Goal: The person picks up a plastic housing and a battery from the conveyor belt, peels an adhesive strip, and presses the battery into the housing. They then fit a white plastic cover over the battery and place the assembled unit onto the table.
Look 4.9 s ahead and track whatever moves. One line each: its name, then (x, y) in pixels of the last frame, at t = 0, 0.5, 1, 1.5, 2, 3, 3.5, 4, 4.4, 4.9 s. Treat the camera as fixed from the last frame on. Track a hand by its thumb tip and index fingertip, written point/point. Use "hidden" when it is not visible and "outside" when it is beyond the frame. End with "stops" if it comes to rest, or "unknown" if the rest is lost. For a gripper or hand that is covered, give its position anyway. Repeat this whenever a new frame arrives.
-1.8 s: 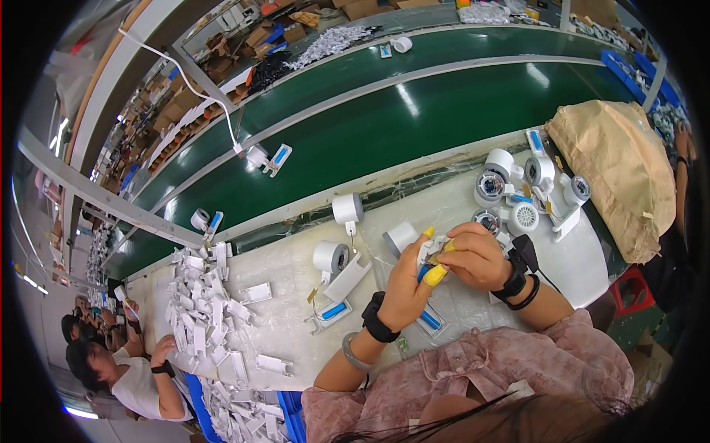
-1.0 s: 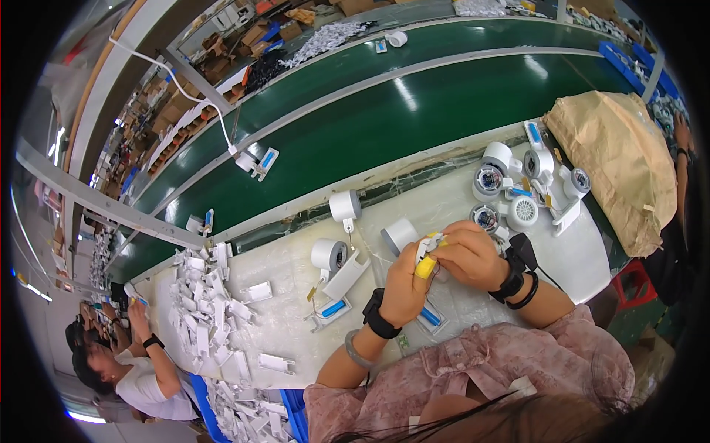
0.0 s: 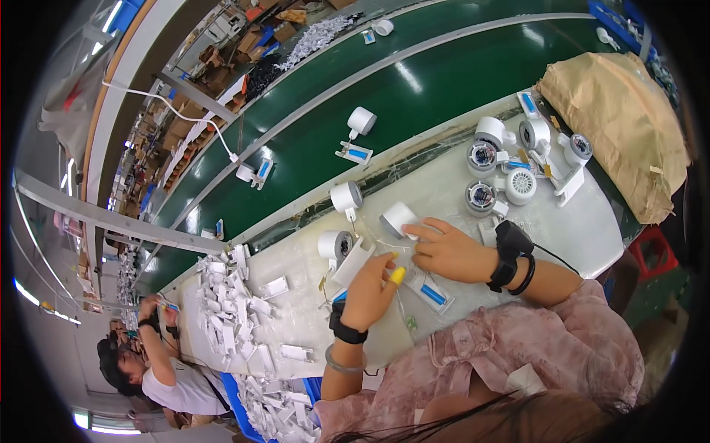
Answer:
white mini fan with wired battery housing: (429, 292) (422, 244) (419, 238) (396, 235) (408, 232) (410, 233) (409, 236) (416, 230) (432, 242) (397, 154)
left hand: (398, 275)/(392, 254) (420, 243)/(412, 224) (405, 231)/(411, 224) (396, 227)/(396, 212) (416, 242)/(411, 216) (416, 241)/(418, 217) (420, 244)/(418, 220) (418, 239)/(420, 226) (397, 226)/(408, 219) (330, 179)/(321, 165)
right hand: (430, 265)/(419, 263) (429, 232)/(425, 223) (438, 224)/(434, 212) (434, 226)/(429, 214) (433, 237)/(429, 230) (437, 238)/(430, 233) (434, 238)/(431, 231) (437, 238)/(428, 233) (422, 236)/(418, 221) (422, 229)/(416, 218)

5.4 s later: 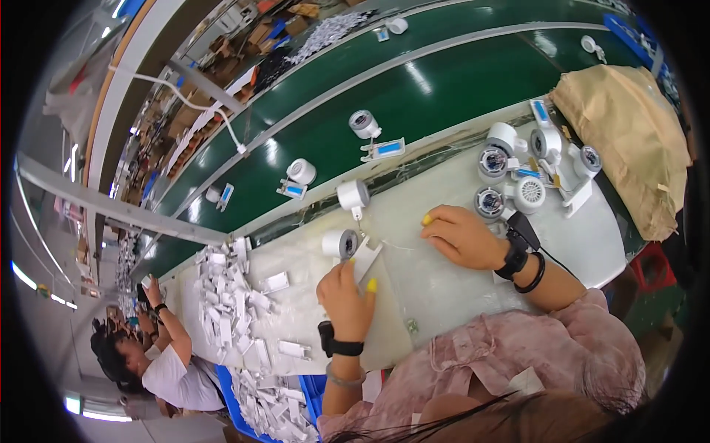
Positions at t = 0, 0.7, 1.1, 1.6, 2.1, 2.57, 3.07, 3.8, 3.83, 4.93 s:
white mini fan with wired battery housing: (364, 260) (402, 245) (399, 232) (413, 235) (414, 232) (420, 232) (421, 235) (422, 231) (422, 231) (423, 116)
white mini fan with wired battery housing: (350, 300) (350, 300) (350, 300) (350, 300) (350, 300) (350, 300) (350, 300) (350, 300) (350, 300) (370, 289)
left hand: (366, 282)/(350, 261) (406, 264)/(405, 240) (402, 220)/(402, 202) (409, 225)/(415, 210) (418, 233)/(416, 210) (427, 238)/(423, 217) (429, 240)/(427, 217) (426, 235)/(429, 224) (426, 234)/(429, 225) (371, 297)/(362, 286)
right hand: (434, 242)/(427, 235) (430, 256)/(424, 248) (434, 237)/(435, 233) (442, 217)/(445, 208) (439, 233)/(436, 225) (441, 235)/(437, 228) (442, 233)/(437, 226) (440, 236)/(436, 228) (440, 236)/(436, 229) (436, 238)/(425, 225)

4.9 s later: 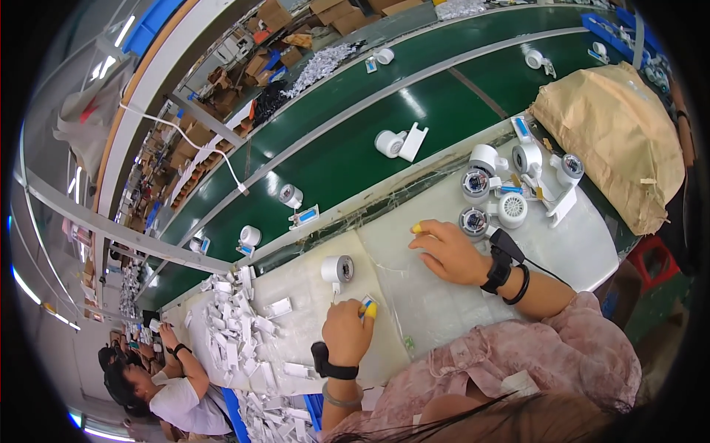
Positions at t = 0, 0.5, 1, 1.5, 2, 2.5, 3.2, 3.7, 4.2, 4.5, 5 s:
white mini fan with wired battery housing: (366, 307) (405, 303) (395, 252) (397, 275) (390, 289) (382, 280) (391, 272) (395, 270) stops
left hand: (369, 316)/(360, 307) (404, 309)/(404, 288) (392, 251)/(387, 235) (391, 271)/(386, 256) (409, 285)/(406, 266) (384, 268)/(388, 257) (405, 276)/(403, 253) (410, 277)/(408, 258) (413, 280)/(410, 261) (413, 281)/(411, 260) (411, 273)/(415, 259)
right hand: (426, 257)/(415, 246) (425, 267)/(411, 257) (421, 276)/(406, 244) (426, 281)/(412, 267) (426, 278)/(419, 273) (427, 286)/(421, 278) (421, 270)/(417, 263) stops

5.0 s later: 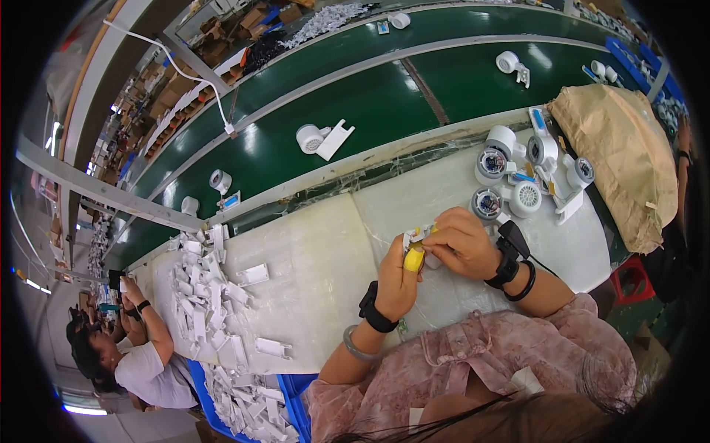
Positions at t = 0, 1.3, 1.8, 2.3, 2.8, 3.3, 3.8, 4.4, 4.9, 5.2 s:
white mini fan with wired battery housing: (415, 246) (403, 254) (379, 232) (320, 129) (297, 143) stops
white mini fan with wired battery housing: (511, 66) (511, 66) (511, 66) (511, 66) (511, 66) (485, 73) (490, 156) (488, 264) (471, 242) (458, 223)
left hand: (416, 250)/(421, 234) (404, 250)/(409, 248) (360, 204)/(376, 207) (320, 129)/(302, 118) (470, 99)/(467, 84) (442, 69)/(438, 65) (400, 129)/(404, 117) (398, 209)/(406, 197) (415, 255)/(413, 234) (408, 240)/(406, 221)
right hand: (430, 248)/(430, 240) (418, 258)/(415, 248) (425, 240)/(420, 224) (404, 246)/(398, 240) (391, 264)/(384, 256) (397, 258)/(391, 245) (435, 208)/(446, 176) (430, 220)/(426, 213) (434, 230)/(429, 221) (432, 240)/(422, 221)

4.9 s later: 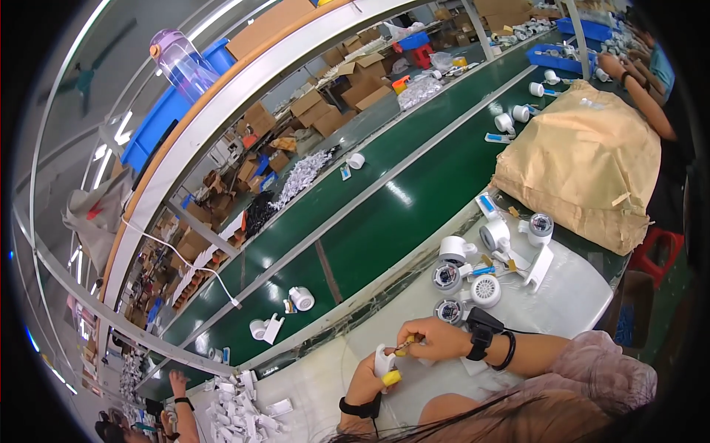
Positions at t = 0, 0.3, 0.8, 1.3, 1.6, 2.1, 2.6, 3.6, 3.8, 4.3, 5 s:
white mini fan with wired battery housing: (386, 363) (370, 354) (363, 347) (361, 350) (361, 350) (357, 351) (360, 353) (356, 345) stops
left hand: (401, 372)/(398, 355) (391, 361)/(389, 347) (374, 350)/(382, 342) (381, 351)/(385, 339) (382, 350)/(388, 340) (387, 352)/(388, 341) (393, 357)/(390, 340) (403, 363)/(398, 340) (403, 366)/(399, 339) (403, 362)/(398, 341) (409, 359)/(401, 339)
right hand: (409, 349)/(404, 342) (405, 358)/(397, 345) (404, 366)/(395, 357) (408, 343)/(403, 336) (408, 349)/(402, 341) (407, 348)/(402, 340) (410, 347)/(404, 342) (412, 355)/(405, 349) stops

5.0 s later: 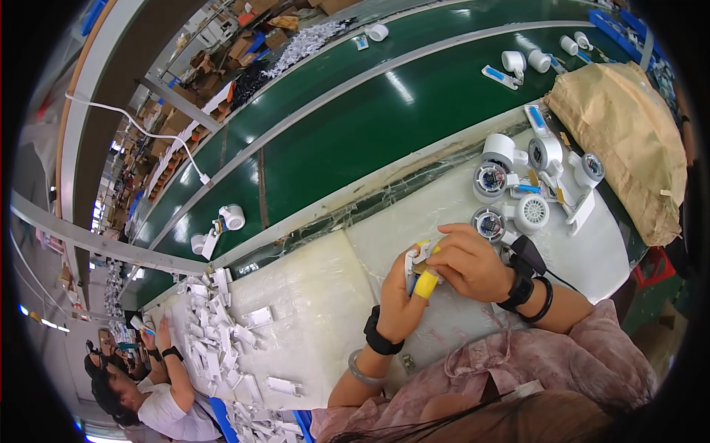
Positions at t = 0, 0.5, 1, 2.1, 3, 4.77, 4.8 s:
white mini fan with wired battery housing: (420, 266) (420, 265) (418, 269) (391, 178) stops
white mini fan with wired battery housing: (489, 224) (489, 224) (489, 224) (489, 224) (473, 233) (387, 275) (392, 282)
left hand: (429, 276)/(421, 247) (420, 269)/(422, 249) (399, 247)/(405, 233) (462, 309)/(466, 290) (459, 239)/(475, 216) (395, 317)/(394, 289) (398, 323)/(399, 294)
right hand: (436, 268)/(435, 263) (437, 271)/(434, 263) (437, 271)/(436, 257) (478, 226)/(474, 215) (478, 193)/(470, 195) (423, 277)/(402, 272) (424, 281)/(402, 278)

